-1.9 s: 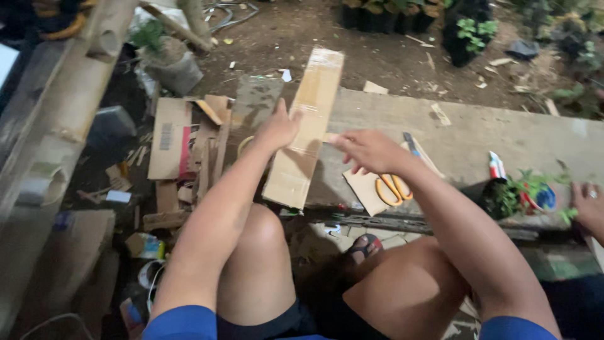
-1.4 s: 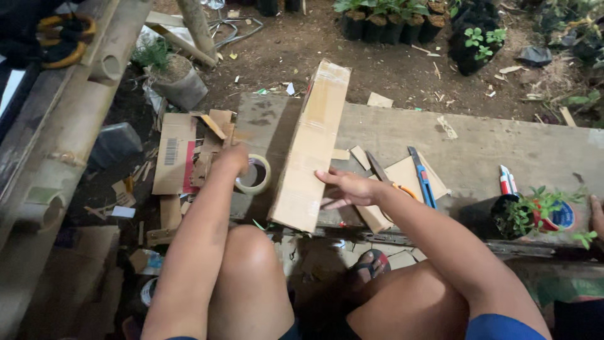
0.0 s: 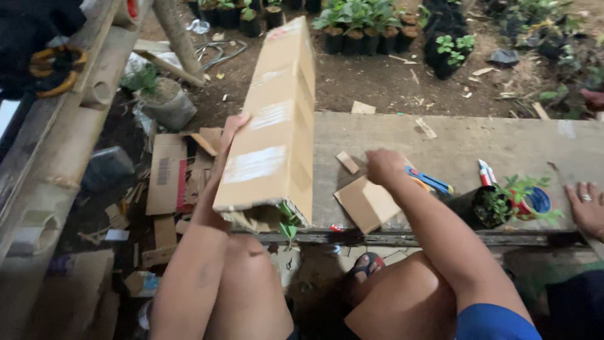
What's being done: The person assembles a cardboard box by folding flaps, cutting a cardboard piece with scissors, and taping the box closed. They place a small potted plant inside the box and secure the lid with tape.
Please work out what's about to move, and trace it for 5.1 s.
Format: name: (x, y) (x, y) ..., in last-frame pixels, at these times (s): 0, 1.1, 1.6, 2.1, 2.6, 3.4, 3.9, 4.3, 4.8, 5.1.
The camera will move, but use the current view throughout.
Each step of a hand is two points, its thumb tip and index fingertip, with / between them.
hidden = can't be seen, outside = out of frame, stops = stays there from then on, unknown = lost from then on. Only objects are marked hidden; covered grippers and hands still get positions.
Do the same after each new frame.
long cardboard box: (272, 127) (407, 69) (346, 126) (295, 47) (264, 49) (329, 43) (317, 115) (323, 78) (373, 124) (368, 177)
left hand: (245, 119)/(271, 121) (288, 133)/(319, 139) (318, 138)/(328, 141) (301, 137)/(278, 108) (316, 152)/(251, 103) (309, 167)/(266, 86) (297, 139)/(307, 110) (329, 160)/(280, 102) (331, 196)/(304, 112) (338, 233)/(314, 129)
right hand: (374, 170)/(373, 164) (357, 142)/(376, 94) (373, 109)/(343, 121) (355, 134)/(354, 151) (340, 172)/(346, 171) (340, 202)/(331, 156) (359, 154)/(322, 142) (317, 180)/(323, 140) (338, 191)/(347, 146) (380, 227)/(356, 184)

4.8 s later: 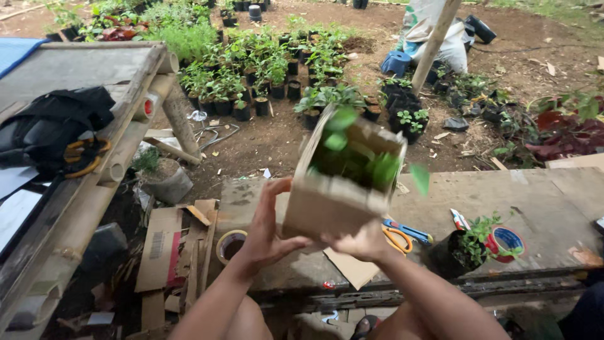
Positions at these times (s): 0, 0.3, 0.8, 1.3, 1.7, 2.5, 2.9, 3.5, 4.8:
long cardboard box: (342, 179) (342, 221) (355, 210) (349, 224) (279, 275) outside stops
orange-handled scissors: (394, 237) (394, 237) (394, 237) (394, 237) (394, 237) (394, 237) (375, 224) (382, 212) (363, 191)
flat cardboard sheet: (361, 260) (361, 260) (361, 260) (361, 260) (361, 260) (361, 260) (358, 252) (323, 203) (317, 174)
left hand: (317, 246)/(287, 175) (323, 275)/(296, 187) (334, 239)/(323, 199) (330, 268)/(319, 205) (229, 183)/(262, 179) (310, 240)/(314, 234) (331, 258)/(322, 241) (310, 188)/(308, 189) (277, 182)/(288, 186)
right hand: (324, 243)/(328, 203) (365, 272)/(340, 236) (400, 177)/(367, 168) (405, 197)/(384, 178) (314, 313)/(298, 236) (326, 261)/(318, 260) (377, 255)/(389, 233) (376, 224)/(394, 223) (358, 197)/(368, 198)

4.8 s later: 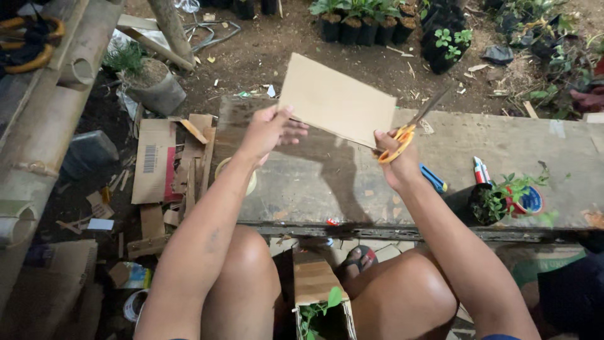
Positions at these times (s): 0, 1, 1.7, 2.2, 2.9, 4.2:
orange-handled scissors: (406, 134) (419, 129) (421, 133) (355, 163) (358, 160) (386, 188)
flat cardboard sheet: (337, 101) (361, 95) (362, 92) (285, 76) (355, 84) (319, 126)
left hand: (288, 105)/(300, 111) (341, 143)/(338, 132) (322, 122)/(326, 114) (264, 94)/(271, 92) (303, 109)/(315, 105) (299, 144)/(300, 147)
right hand: (379, 134)/(390, 136) (384, 121)/(399, 122) (392, 118)/(400, 121) (349, 154)/(345, 175) (337, 154)/(345, 170) (388, 198)/(399, 200)

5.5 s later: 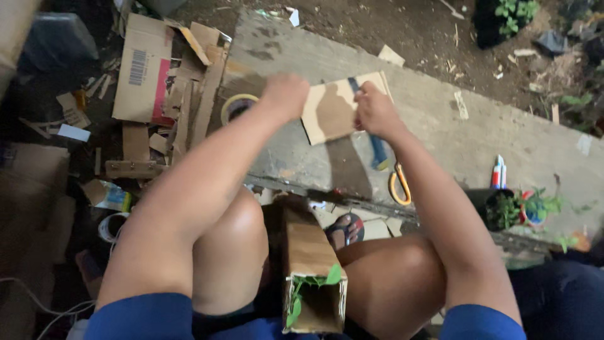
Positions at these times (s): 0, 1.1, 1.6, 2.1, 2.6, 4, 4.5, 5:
blue utility knife: (370, 127) (340, 108) (340, 99) (335, 96) (327, 95) (349, 157) (384, 134) (382, 144)
flat cardboard sheet: (344, 107) (346, 107) (347, 106) (348, 106) (346, 108) (348, 105) (363, 97) (358, 105)
left hand: (296, 103)/(297, 98) (287, 90)/(287, 78) (282, 94)/(284, 92) (316, 145)/(312, 100) (317, 139)/(313, 95) (324, 138)/(318, 85) (291, 139)/(309, 91) (289, 150)/(323, 98)
right hand: (361, 96)/(359, 102) (323, 95)/(329, 93) (322, 88)/(326, 95) (327, 100)/(330, 99) (325, 98)/(334, 97) (352, 159)/(359, 157) (335, 99)/(342, 100) (341, 95)/(343, 97)

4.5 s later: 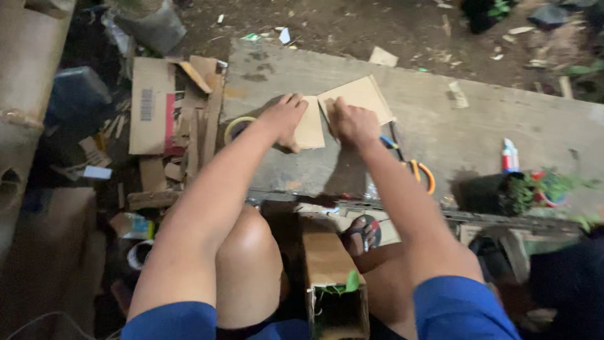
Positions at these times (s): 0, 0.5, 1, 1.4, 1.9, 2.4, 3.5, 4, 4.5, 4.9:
blue utility knife: (377, 138) (378, 144) (407, 257) (385, 335) outside outside outside (362, 142) (374, 158) (321, 141)
flat cardboard sheet: (359, 102) (356, 110) (353, 130) (353, 130) (353, 130) (353, 130) (353, 130) (357, 108) (362, 93) (362, 93)
small rectangular cardboard lid: (304, 123) (309, 131) (356, 266) outside (337, 325) (338, 325) (374, 252) (293, 113) (320, 141) (318, 136)
left hand: (295, 152)/(306, 104) (294, 163)/(320, 109) outside/(327, 252) outside/(320, 319) outside/(336, 325) (320, 306)/(325, 265) (325, 291)/(320, 292) (270, 124)/(272, 112) (304, 144)/(303, 130) (307, 183)/(307, 160)
right hand: (332, 108)/(339, 107) (337, 103)/(340, 105) (368, 245)/(369, 203) (361, 323)/(362, 294) outside/(367, 329) (358, 338)/(365, 320) (382, 287)/(402, 284) (349, 131)/(345, 118) (343, 118)/(345, 125) (316, 141)/(322, 143)

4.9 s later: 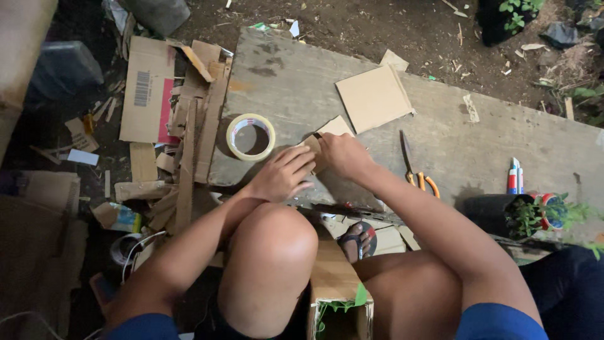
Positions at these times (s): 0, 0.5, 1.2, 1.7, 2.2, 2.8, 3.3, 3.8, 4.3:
long cardboard box: (337, 288) (337, 288) (337, 288) (337, 288) (337, 288) (337, 288) (337, 288) (337, 288) (342, 254)
blue utility knife: (330, 146) (328, 148) (328, 145) (353, 175) (372, 178) (420, 164) (400, 165) (402, 182) (402, 182)
small rectangular cardboard lid: (326, 140) (330, 138) (331, 136) (328, 139) (333, 167) (384, 141) (343, 175) (322, 184) (332, 224)
small cardboard offcut: hidden hidden hidden hidden (306, 171) (218, 199) hidden hidden hidden
left hand: (310, 187)/(312, 163) (312, 175)/(311, 156) (307, 160)/(310, 153) (317, 169)/(309, 155) (313, 191)/(306, 162) (243, 214)/(213, 150) (348, 202)/(337, 123) (327, 220)/(311, 147) (332, 263)/(323, 210)
right hand: (322, 144)/(328, 146) (320, 153)/(329, 150) (319, 152)/(324, 150) (353, 179)/(354, 178) (337, 165)/(357, 157) (396, 135)/(413, 133) (385, 140)/(374, 142) (365, 339)/(373, 254) (355, 231)/(343, 226)

